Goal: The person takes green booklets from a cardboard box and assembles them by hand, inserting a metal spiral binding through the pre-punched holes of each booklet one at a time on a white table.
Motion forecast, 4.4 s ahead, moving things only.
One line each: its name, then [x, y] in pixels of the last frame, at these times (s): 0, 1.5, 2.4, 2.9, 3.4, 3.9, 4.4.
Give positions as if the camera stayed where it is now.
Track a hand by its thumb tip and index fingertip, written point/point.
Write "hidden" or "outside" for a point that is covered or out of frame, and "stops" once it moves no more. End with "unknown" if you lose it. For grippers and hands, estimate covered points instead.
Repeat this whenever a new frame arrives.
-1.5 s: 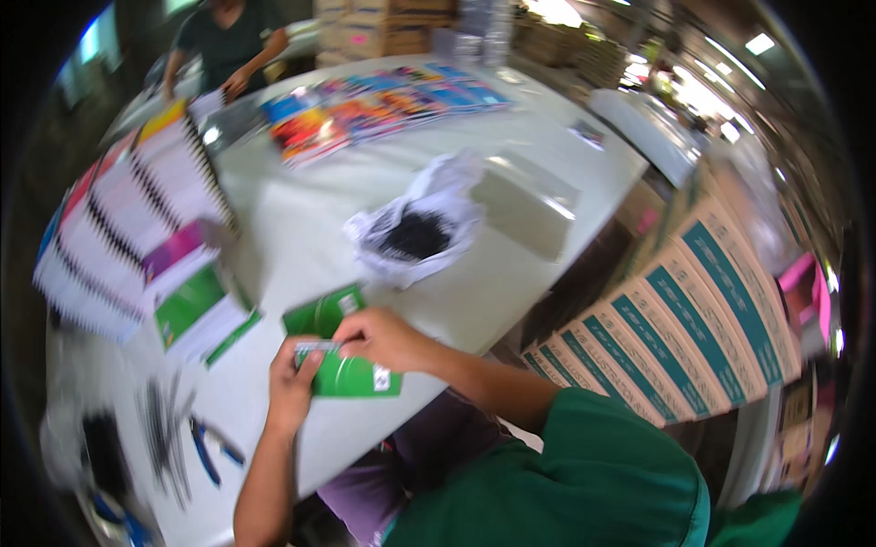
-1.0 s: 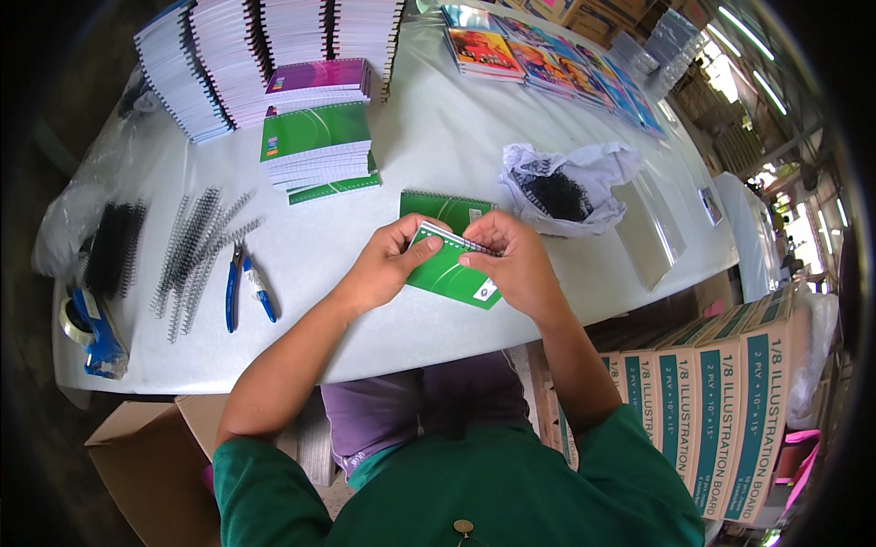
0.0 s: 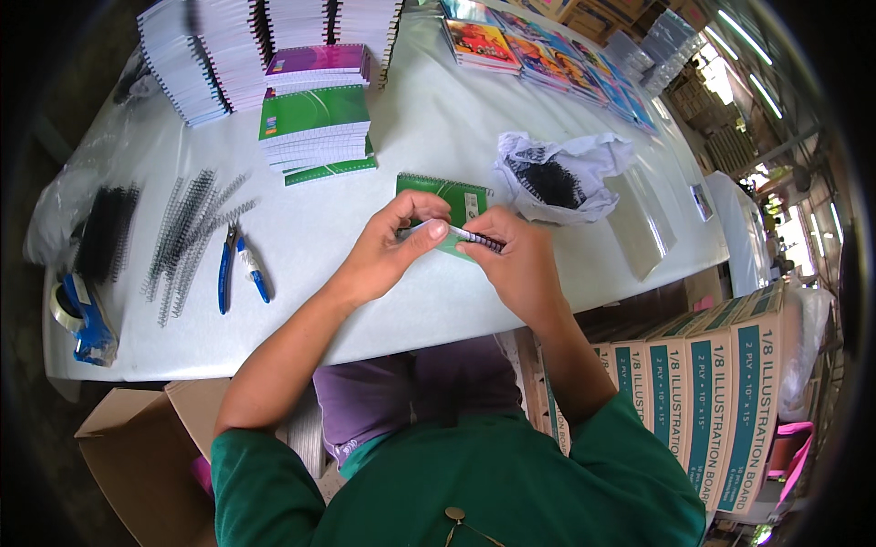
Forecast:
green booklet: [454, 241] [458, 270] [453, 269] [451, 252] [448, 260] [449, 275] [507, 157]
metal spiral coil: [476, 239] [458, 220] [458, 228] [470, 227] [448, 216] [469, 243] [500, 196]
left hand: [441, 224]/[445, 217] [430, 235]/[434, 233] [433, 228]/[441, 218] [434, 224]/[442, 216] [434, 223]/[445, 213] [436, 241]/[443, 234] [463, 226]/[455, 190]
right hand: [461, 246]/[471, 229] [444, 222]/[445, 198] [437, 251]/[437, 235] [454, 228]/[460, 223] [450, 232]/[456, 221] [452, 252]/[458, 243] [536, 192]/[544, 184]

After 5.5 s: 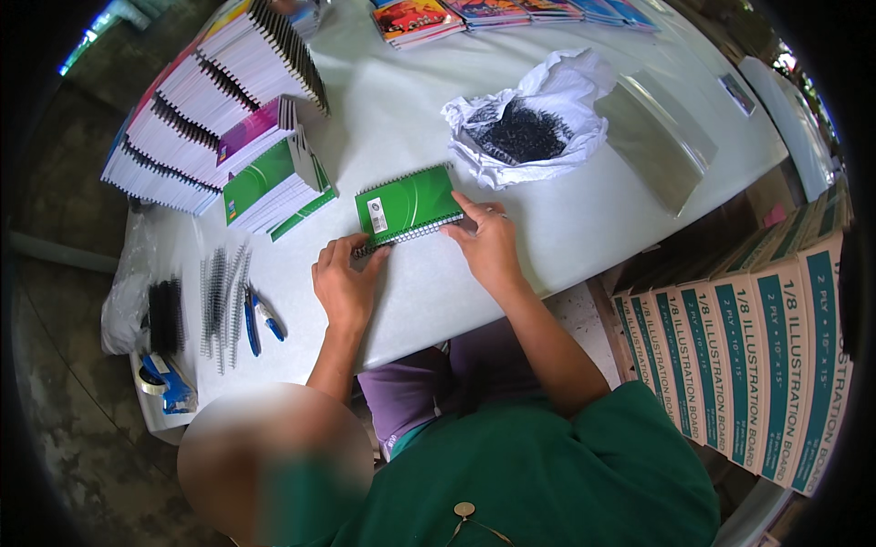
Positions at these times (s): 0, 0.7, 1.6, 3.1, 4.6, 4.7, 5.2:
green booklet: [259, 178] [255, 176] [388, 282] [379, 334] [358, 335] [355, 329] [351, 319]
metal spiral coil: hidden hidden [228, 273] [300, 332] [336, 329] [336, 324] [339, 317]
left hand: [383, 252]/[364, 239] [264, 199]/[256, 183] [231, 277]/[231, 265] [362, 359]/[279, 332] [422, 352]/[389, 300] [405, 347]/[390, 312] [388, 329]/[386, 311]
right hand: [445, 234]/[457, 192] [455, 217]/[465, 183] [404, 286]/[384, 268] [406, 336]/[380, 323] [380, 357]/[364, 295] [380, 343]/[367, 284] [376, 324]/[371, 271]

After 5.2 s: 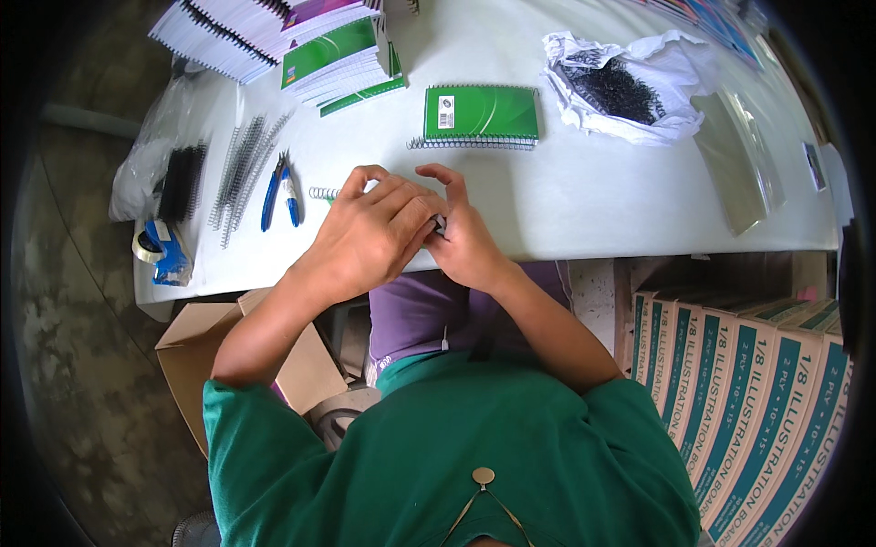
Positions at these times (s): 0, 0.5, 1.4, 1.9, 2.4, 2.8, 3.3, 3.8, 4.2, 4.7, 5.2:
green booklet: [387, 212] [439, 121] [476, 111] stops
green booklet: [330, 51] [330, 51] [330, 51] [339, 52] [432, 200] [445, 183] [444, 189] [413, 245] [420, 255] [416, 246] [402, 233]
metal spiral coil: [375, 205] [455, 80] [480, 82] stops
metal spiral coil: hidden hidden hidden hidden hidden [336, 199] [340, 193] [333, 220] [342, 235] [356, 219] [371, 221]
left hand: [427, 232]/[433, 210] [423, 139]/[397, 111] [455, 152]/[426, 118] [341, 74]/[345, 51] [265, 159]/[260, 160] [363, 177]/[360, 188] [371, 198]/[374, 156] [391, 230]/[295, 177] [430, 315]/[400, 255] [451, 319]/[403, 226] [436, 260]/[436, 219]
right hand: [413, 225]/[426, 166] [504, 136]/[515, 99] [501, 156]/[516, 124] [509, 145]/[531, 111] [454, 198]/[433, 181] [460, 187]/[444, 166] [455, 200]/[440, 178] [428, 249]/[406, 226] [430, 250]/[400, 226] [407, 266]/[388, 226] [410, 243]/[416, 170]

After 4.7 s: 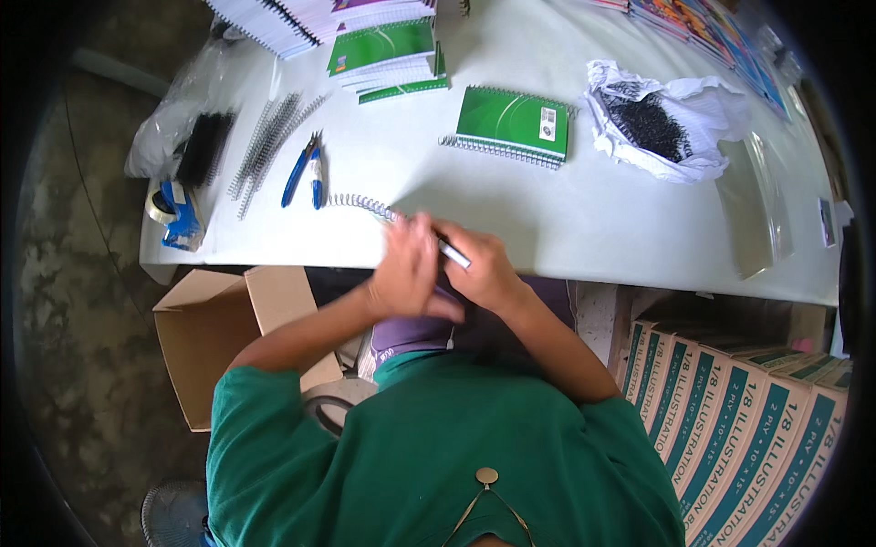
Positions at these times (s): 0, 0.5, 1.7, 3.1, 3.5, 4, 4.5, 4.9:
green booklet: [441, 246] [430, 231] [518, 118] stops
green booklet: [382, 45] [382, 45] [382, 45] [481, 201] [482, 189] stops
metal spiral coil: [383, 211] [401, 214] [507, 147] stops
metal spiral coil: hidden hidden hidden hidden [356, 160] [360, 178] [364, 189] [363, 193]
left hand: [462, 322]/[430, 224] [458, 262]/[466, 222] [480, 140]/[457, 113] [296, 114]/[290, 105] [373, 147]/[375, 157] [392, 154]/[382, 170] [405, 170]/[395, 192] [409, 157]/[393, 178]
right hand: [428, 265]/[417, 222] [435, 242]/[453, 172] [543, 166]/[557, 139] [494, 207]/[477, 189] [494, 199]/[482, 171] [492, 200]/[482, 176] stops

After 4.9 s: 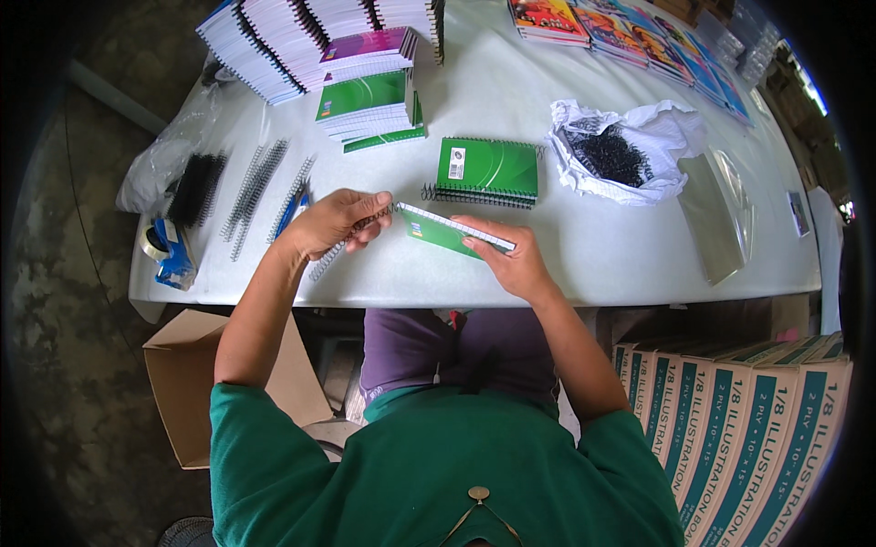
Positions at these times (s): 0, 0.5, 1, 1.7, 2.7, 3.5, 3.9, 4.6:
green booklet: [452, 231] [449, 239] [448, 240] [421, 279] [405, 290] [398, 261] [399, 270] [437, 158]
metal spiral coil: [350, 237] [349, 233] [350, 231] [338, 241] [376, 272] [384, 253] [383, 265] [461, 125]
left hand: [391, 203]/[377, 223] [392, 224]/[398, 210] [391, 233]/[394, 208] [368, 272]/[287, 216] [440, 353]/[429, 302] [429, 282]/[440, 256] [426, 278]/[424, 266] [439, 192]/[416, 161]
right hand: [467, 241]/[455, 220] [465, 247]/[453, 227] [462, 250]/[451, 228] [433, 287]/[419, 265] [412, 296]/[408, 240] [416, 274]/[434, 207] [419, 278]/[425, 213] [504, 188]/[516, 155]

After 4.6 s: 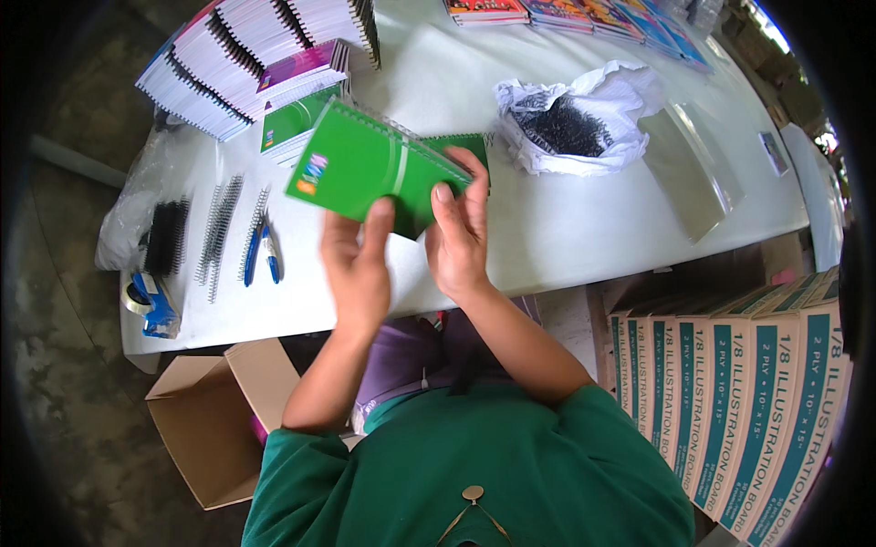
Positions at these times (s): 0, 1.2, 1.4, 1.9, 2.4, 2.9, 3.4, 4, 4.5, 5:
green booklet: [376, 170] [432, 142] stops
green booklet: [294, 120] [294, 120] [294, 120] [357, 204] [355, 206] [356, 222] [355, 222] [352, 243] [369, 291] [392, 308]
metal spiral coil: [397, 130] [433, 117] stops
metal spiral coil: [255, 227] [255, 227] [255, 227] [255, 227] [255, 222] [256, 217] [268, 245] [265, 254] [274, 288] [320, 292]
left hand: [383, 204]/[358, 175] [412, 190]/[397, 152] [334, 131]/[323, 100] [352, 235]/[353, 211] [308, 142]/[296, 118] [260, 197]/[269, 203] [289, 217]/[295, 245] [340, 258]/[280, 205] [344, 302]/[250, 269] [374, 328]/[345, 299]
right hand: [450, 186]/[460, 149] [476, 140]/[487, 118] [484, 137]/[513, 108] [410, 150]/[364, 178] [384, 196]/[368, 184] [376, 216]/[359, 199] [372, 219]/[354, 206] [367, 246]/[346, 227] [387, 290]/[358, 276] [402, 300]/[369, 285]

